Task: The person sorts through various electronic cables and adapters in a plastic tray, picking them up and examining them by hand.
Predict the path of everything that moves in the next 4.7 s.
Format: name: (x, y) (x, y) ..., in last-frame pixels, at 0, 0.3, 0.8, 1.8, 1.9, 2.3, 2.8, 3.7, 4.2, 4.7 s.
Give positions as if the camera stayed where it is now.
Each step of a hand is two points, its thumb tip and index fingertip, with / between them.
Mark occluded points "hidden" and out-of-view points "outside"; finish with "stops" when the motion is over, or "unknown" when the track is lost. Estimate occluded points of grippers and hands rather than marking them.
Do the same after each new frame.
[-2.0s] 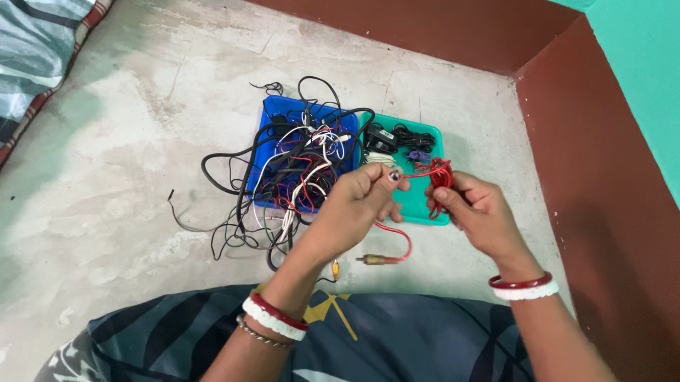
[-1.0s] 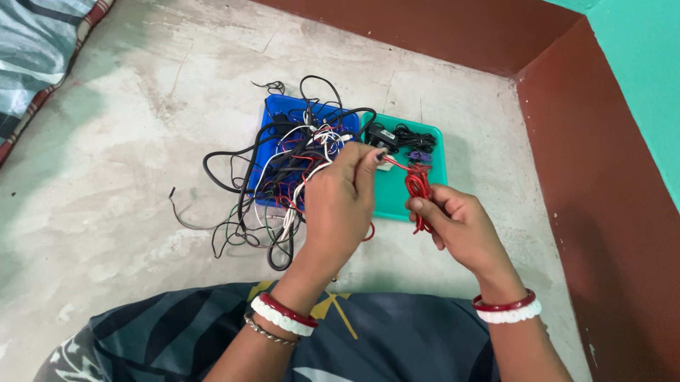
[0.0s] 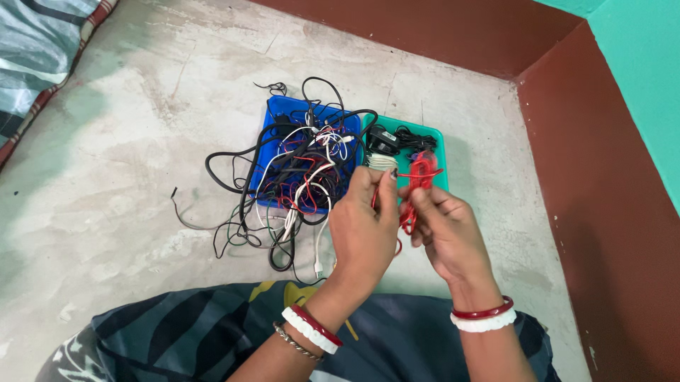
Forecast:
red cable with gold plug: (419, 186) (408, 193) (444, 178) (405, 198) (402, 198) (427, 175) (428, 172) (384, 159) (333, 133) (407, 179)
left hand: (392, 173)/(388, 183) (361, 151)/(365, 165) (419, 194)/(417, 180) (397, 178)/(397, 177) (396, 173)/(397, 173) (403, 183)/(408, 186) (419, 202)/(417, 192) (390, 180)/(405, 191) (340, 148)/(355, 161) (400, 197)/(395, 203)
right hand: (419, 192)/(403, 195) (409, 200)/(397, 209) (453, 176)/(434, 180) (398, 208)/(391, 210) (396, 206)/(387, 210) (430, 177)/(414, 188) (425, 179)/(413, 189) (423, 170)/(406, 147) (387, 225)/(370, 228) (447, 198)/(445, 196)

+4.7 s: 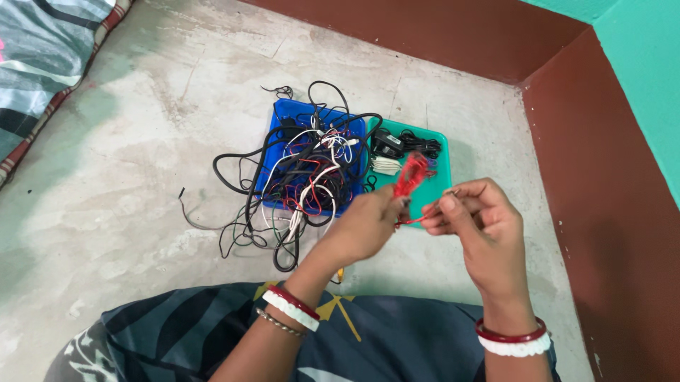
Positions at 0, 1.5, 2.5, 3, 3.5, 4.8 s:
red cable with gold plug: (410, 180) (409, 180) (417, 181) (429, 186) (436, 192) (420, 198)
left hand: (403, 199)/(399, 204) (405, 201)/(395, 207) (411, 206)/(400, 208) (419, 208)/(407, 208) (421, 214)/(410, 215) (404, 217)/(396, 210)
right hand: (449, 199)/(448, 198) (431, 198)/(441, 186) (423, 205)/(425, 185) (435, 204)/(447, 193) (440, 204)/(444, 179) (449, 189)/(417, 179)

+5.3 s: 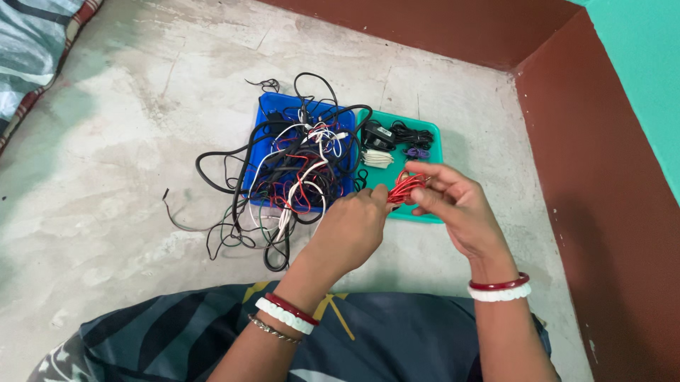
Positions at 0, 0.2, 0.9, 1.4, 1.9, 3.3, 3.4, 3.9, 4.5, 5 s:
red cable with gold plug: (407, 189) (410, 190) (412, 188) (415, 185) (404, 185) (406, 183) (407, 183) (405, 185) (397, 174) (403, 177)
left hand: (390, 208)/(379, 205) (392, 208)/(381, 206) (395, 204)/(382, 203) (398, 206)/(386, 206) (389, 207)/(384, 208) (392, 189)/(396, 200) (402, 200)/(401, 206) (391, 207)/(393, 212) (392, 189)/(398, 201) (392, 193)/(393, 199)
right hand: (417, 194)/(409, 169) (406, 207)/(409, 170) (410, 196)/(419, 175) (407, 192)/(416, 162) (418, 174)/(399, 169) (415, 184)/(405, 168) (415, 183)/(404, 169) (408, 184)/(400, 178) (418, 183)/(405, 167) (419, 174)/(423, 168)

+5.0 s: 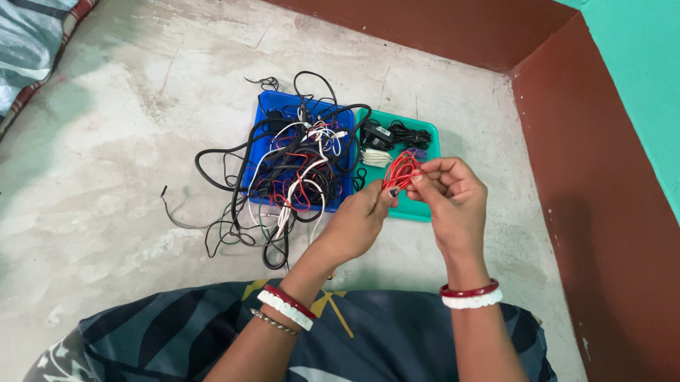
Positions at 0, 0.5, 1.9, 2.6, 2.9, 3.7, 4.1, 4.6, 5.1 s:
red cable with gold plug: (401, 175) (403, 179) (408, 205) (385, 232) (380, 211) (371, 169) stops
left hand: (390, 191)/(391, 197) (395, 198)/(384, 197) (403, 217)/(405, 230) (383, 238)/(378, 238) (387, 234)/(377, 232) (354, 177)/(345, 155) (355, 182)/(347, 160) (357, 184)/(348, 163) (355, 188)/(347, 167)
right hand: (416, 172)/(421, 166) (423, 163)/(416, 156) (424, 191)/(409, 177) (395, 245)/(382, 222) (400, 238)/(390, 225) (383, 181)/(384, 173) (381, 179)/(378, 169) (372, 180)/(376, 162) (372, 185)/(375, 162)

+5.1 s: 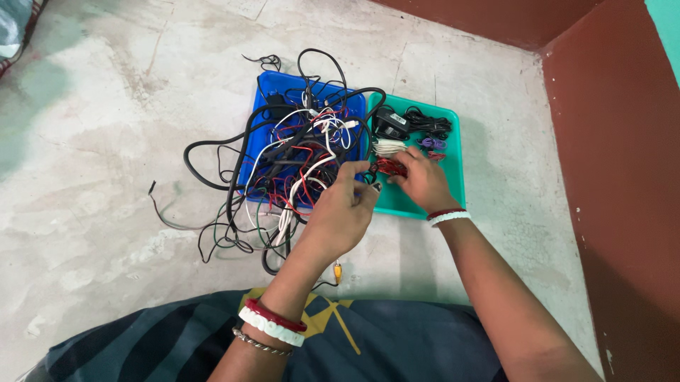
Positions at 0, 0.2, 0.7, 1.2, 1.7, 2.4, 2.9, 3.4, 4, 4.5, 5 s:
red cable with gold plug: (390, 167) (391, 169) (426, 164) (419, 187) (426, 171) (389, 223) (382, 176) (359, 172) (374, 191) (397, 221) (397, 221)
black cable with yellow plug: (325, 282) (325, 282) (325, 282) (325, 282) (325, 282) (325, 282) (296, 280) (25, 229) hidden hidden hidden
left hand: (373, 193)/(363, 167) (373, 191)/(362, 165) (358, 182)/(359, 168) (396, 210)/(395, 216) (355, 179)/(363, 170) (311, 182)/(311, 185) (341, 297)/(339, 287) (61, 172)/(113, 150) unknown
right hand: (387, 182)/(391, 157) (386, 187)/(393, 157) (424, 158)/(427, 168) (432, 184)/(421, 181) (451, 178)/(449, 172) (395, 201)/(392, 202) (394, 170)/(394, 160) (367, 180)/(388, 152) unknown

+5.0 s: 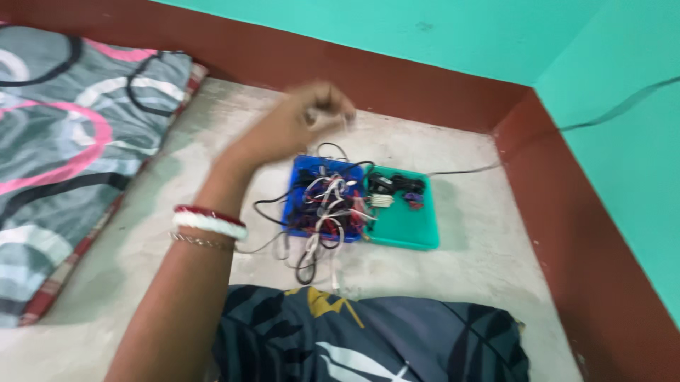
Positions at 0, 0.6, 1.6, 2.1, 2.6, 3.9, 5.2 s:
black cable with yellow plug: (552, 132) hidden (466, 28) hidden hidden (316, 233) (358, 242)
thin white cable: (331, 188) hidden (314, 178) (239, 152) (230, 212) (252, 200) (252, 200)
left hand: (345, 140)/(344, 124) (350, 181)/(349, 186) (282, 151)/(288, 150) (170, 154)/(172, 150) (198, 141)/(204, 148) unknown
right hand: (569, 10)/outside (477, 117)/(474, 100) outside unknown

